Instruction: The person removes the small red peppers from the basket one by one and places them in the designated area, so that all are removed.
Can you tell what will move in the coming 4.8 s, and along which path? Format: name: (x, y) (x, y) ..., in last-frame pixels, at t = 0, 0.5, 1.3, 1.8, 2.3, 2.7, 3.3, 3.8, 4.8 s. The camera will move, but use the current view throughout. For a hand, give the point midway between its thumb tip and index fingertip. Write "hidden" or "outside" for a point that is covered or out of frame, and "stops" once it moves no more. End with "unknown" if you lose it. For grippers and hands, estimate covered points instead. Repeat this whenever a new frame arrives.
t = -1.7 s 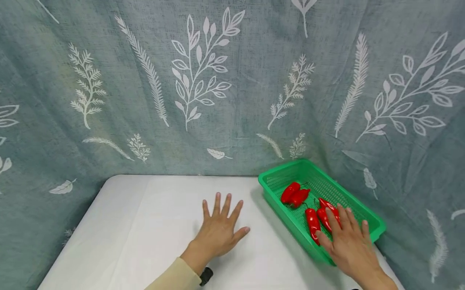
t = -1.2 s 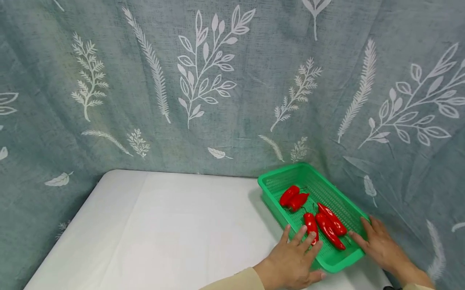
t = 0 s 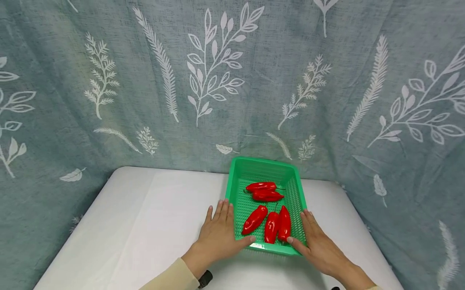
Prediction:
green plastic basket: (265, 206) (224, 207) stops
small red pepper: (267, 197) (267, 197) (267, 197) (267, 197) (267, 197) (267, 197) (267, 197) (213, 191) (215, 182)
left hand: (247, 217) (207, 226) (199, 223) stops
right hand: (298, 222) (259, 218) (255, 222) (252, 226) (254, 197) (229, 185) (218, 192) (220, 195) (217, 180)

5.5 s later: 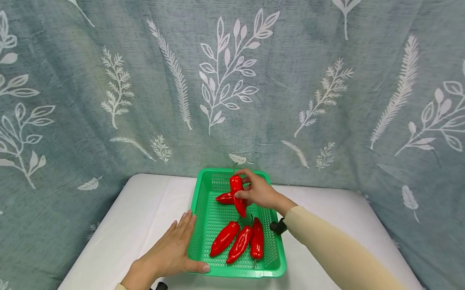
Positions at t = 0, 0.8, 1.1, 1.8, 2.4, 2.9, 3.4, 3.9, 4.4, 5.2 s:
small red pepper: (238, 195) (274, 191) (289, 190) (292, 207) (287, 210) (285, 211) (285, 212) (285, 213) (286, 213) (281, 220)
right hand: (239, 183) (273, 177) (288, 177) (292, 195) (287, 199) (286, 201) (285, 201) (285, 202) (287, 202) (291, 197)

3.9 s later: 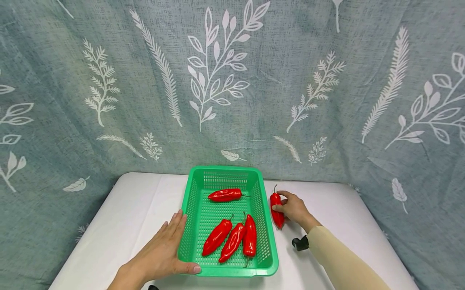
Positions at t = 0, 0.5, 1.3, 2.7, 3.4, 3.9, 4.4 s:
small red pepper: (277, 210) (278, 211) (262, 226) stops
right hand: (279, 198) (280, 199) (284, 193) (246, 175) (229, 184) (230, 186) (232, 193)

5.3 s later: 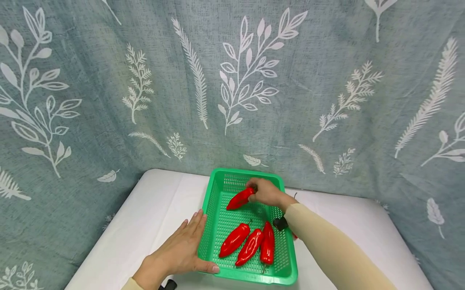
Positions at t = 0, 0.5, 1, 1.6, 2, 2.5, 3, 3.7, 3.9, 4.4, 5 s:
small red pepper: (240, 199) (242, 199) (252, 204) (248, 220) (248, 223) (248, 222) (246, 216) (254, 208) (257, 207) (267, 204) (285, 200)
right hand: (252, 192) (252, 189) (256, 188) (246, 209) (246, 211) (247, 213) (246, 205) (256, 195) (259, 194) (269, 192) (289, 188)

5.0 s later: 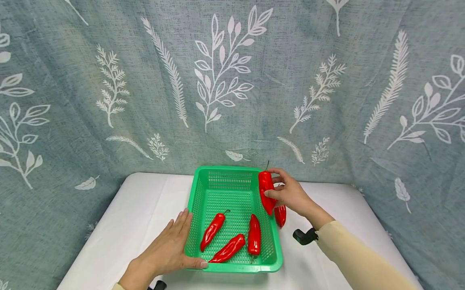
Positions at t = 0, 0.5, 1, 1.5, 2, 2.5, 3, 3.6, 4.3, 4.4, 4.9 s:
small red pepper: (267, 192) (285, 189) (297, 195) (295, 204) (292, 208) stops
right hand: (270, 180) (288, 177) (299, 185) (298, 194) (296, 198) (294, 200) (295, 200) (297, 200) (289, 184) (284, 180) (244, 184)

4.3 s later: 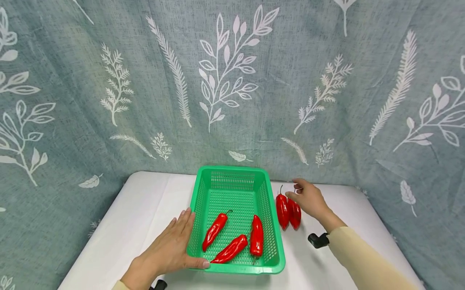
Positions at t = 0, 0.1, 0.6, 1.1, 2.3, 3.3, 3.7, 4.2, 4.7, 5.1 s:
small red pepper: (215, 230) (215, 230) (215, 230) (215, 230) (207, 231) (206, 236) (209, 222) (220, 209) (233, 202) (240, 198)
right hand: (293, 185) (288, 181) (247, 184) (227, 203) (216, 212) (208, 221) (212, 208) (224, 197) (235, 188) (242, 185)

